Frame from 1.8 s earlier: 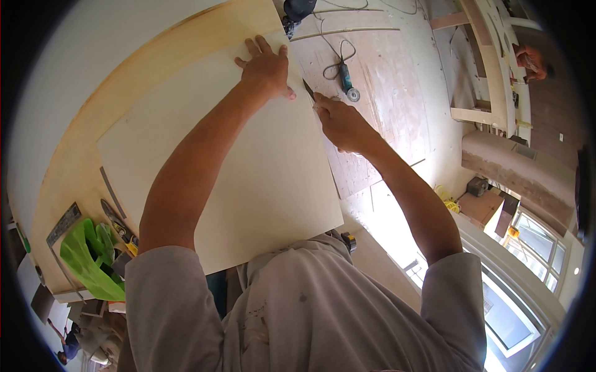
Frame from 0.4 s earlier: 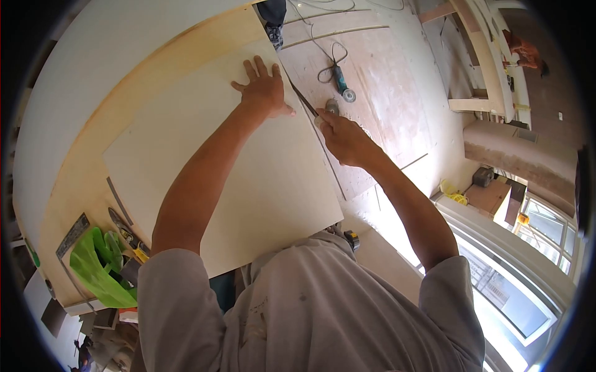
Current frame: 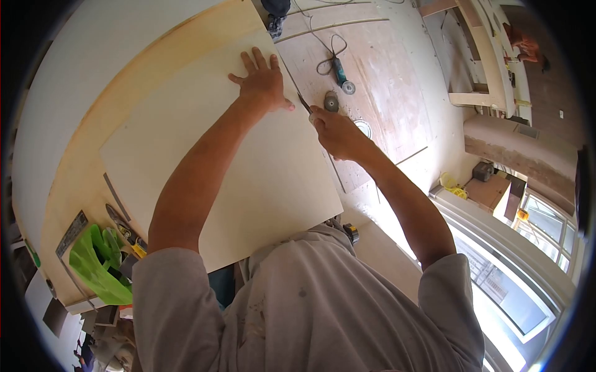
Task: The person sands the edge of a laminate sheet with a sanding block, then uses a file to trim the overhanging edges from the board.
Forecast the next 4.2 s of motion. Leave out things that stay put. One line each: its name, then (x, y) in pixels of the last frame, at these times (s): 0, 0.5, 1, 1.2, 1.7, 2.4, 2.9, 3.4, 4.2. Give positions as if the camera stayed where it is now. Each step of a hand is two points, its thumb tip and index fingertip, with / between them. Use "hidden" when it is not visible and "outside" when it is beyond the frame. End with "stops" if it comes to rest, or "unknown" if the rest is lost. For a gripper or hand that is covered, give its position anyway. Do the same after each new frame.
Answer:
metal file with pale handle: (308, 109) (310, 111) (315, 123) (316, 131) (319, 129) (324, 148) (329, 155) (330, 171) (336, 183)
right hand: (319, 120)/(313, 120) (327, 128)/(319, 116) (330, 140)/(322, 127) (326, 141)/(320, 131) (338, 153)/(332, 139) (337, 167)/(332, 151) (347, 182)/(341, 166) (340, 188)/(335, 175) (346, 202)/(340, 187)

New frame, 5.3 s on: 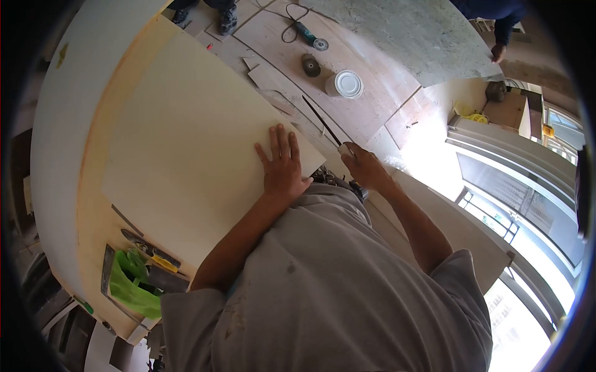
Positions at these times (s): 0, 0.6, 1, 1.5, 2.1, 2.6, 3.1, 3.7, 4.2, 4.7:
metal file with pale handle: (328, 129) (311, 142) (312, 142) (309, 141) (312, 143) (321, 150) (323, 156) (323, 114) (340, 125) (335, 122)
right hand: (344, 155)/(346, 144) (338, 165)/(333, 149) (341, 165)/(333, 149) (337, 167)/(329, 149) (329, 160)/(325, 147) (343, 169)/(338, 156) (344, 177)/(340, 163) (338, 144)/(343, 128) (350, 147)/(355, 140) (367, 173)/(371, 166)

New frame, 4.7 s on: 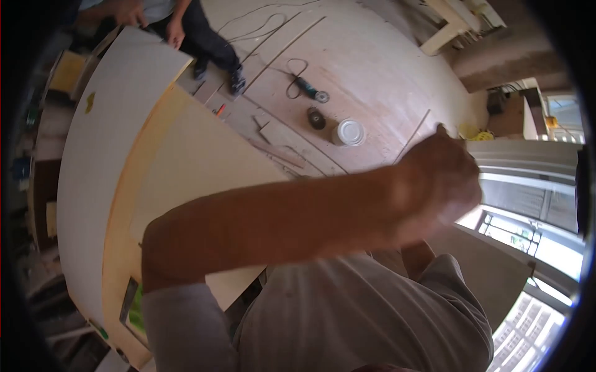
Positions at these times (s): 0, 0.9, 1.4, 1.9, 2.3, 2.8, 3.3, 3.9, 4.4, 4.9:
metal file with pale handle: (330, 171) (316, 166) (317, 162) (318, 166) (321, 163) (322, 164) (322, 164) (320, 164) (317, 163) (324, 161)
cream laminate sheet: (223, 172) (195, 183) (191, 196) (190, 196) (192, 194) (196, 192) (200, 195) (205, 197) (208, 198) (211, 198)
left hand: (434, 211)/(453, 180) (192, 138)/(169, 129) (192, 138)/(169, 129) (206, 135)/(188, 119) (204, 136)/(186, 120) (200, 138)/(182, 119) (203, 136)/(185, 118) (203, 136)/(185, 119) (201, 131)/(180, 118) (203, 129)/(181, 117)
right hand: (370, 214)/(374, 208) (321, 211)/(327, 203) (320, 214)/(327, 205) (322, 214)/(329, 206) (324, 213)/(331, 205) stops

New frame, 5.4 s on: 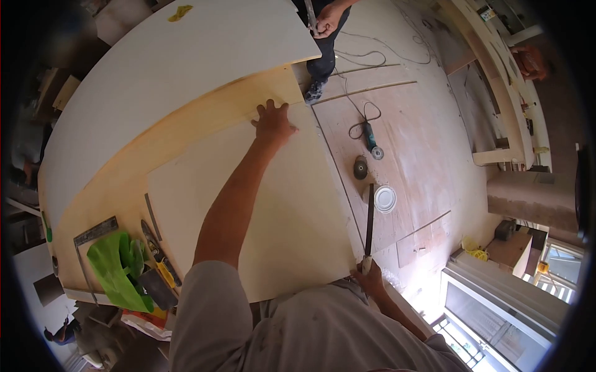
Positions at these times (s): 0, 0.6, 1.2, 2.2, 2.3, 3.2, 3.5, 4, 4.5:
metal file with pale handle: (370, 226) (364, 194) (322, 110) (316, 113) (317, 121) (317, 113) stops
left hand: (296, 131)/(286, 108) (300, 140)/(302, 112) stops
right hand: (352, 271)/(360, 266) (364, 229)/(373, 216) (334, 122)/(344, 131) (331, 130)/(333, 131) (330, 135)/(328, 138) (333, 122)/(337, 131) (332, 122)/(336, 131) (336, 129)/(335, 136) (326, 130)/(326, 132)

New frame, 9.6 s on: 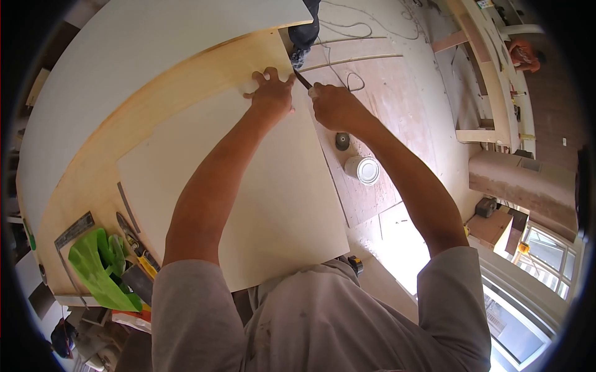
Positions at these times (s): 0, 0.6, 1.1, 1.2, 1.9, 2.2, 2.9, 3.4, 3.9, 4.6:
metal file with pale handle: (305, 84) (304, 86) (339, 119) (348, 128) (340, 114) (327, 97) (314, 99) (320, 121) (328, 123) (346, 150)
left hand: (289, 111)/(292, 76) (289, 111)/(293, 76) (287, 108)/(291, 76) (287, 108)/(292, 76) (288, 122)/(288, 77) (296, 127)/(291, 78) stops
right hand: (316, 107)/(316, 98) (311, 109)/(313, 98) (347, 145)/(348, 133) (357, 164)/(359, 150) (359, 149)/(354, 140) (345, 118)/(340, 115) (323, 118)/(321, 113) (330, 136)/(327, 128) (347, 145)/(343, 138) (364, 178)/(361, 163)

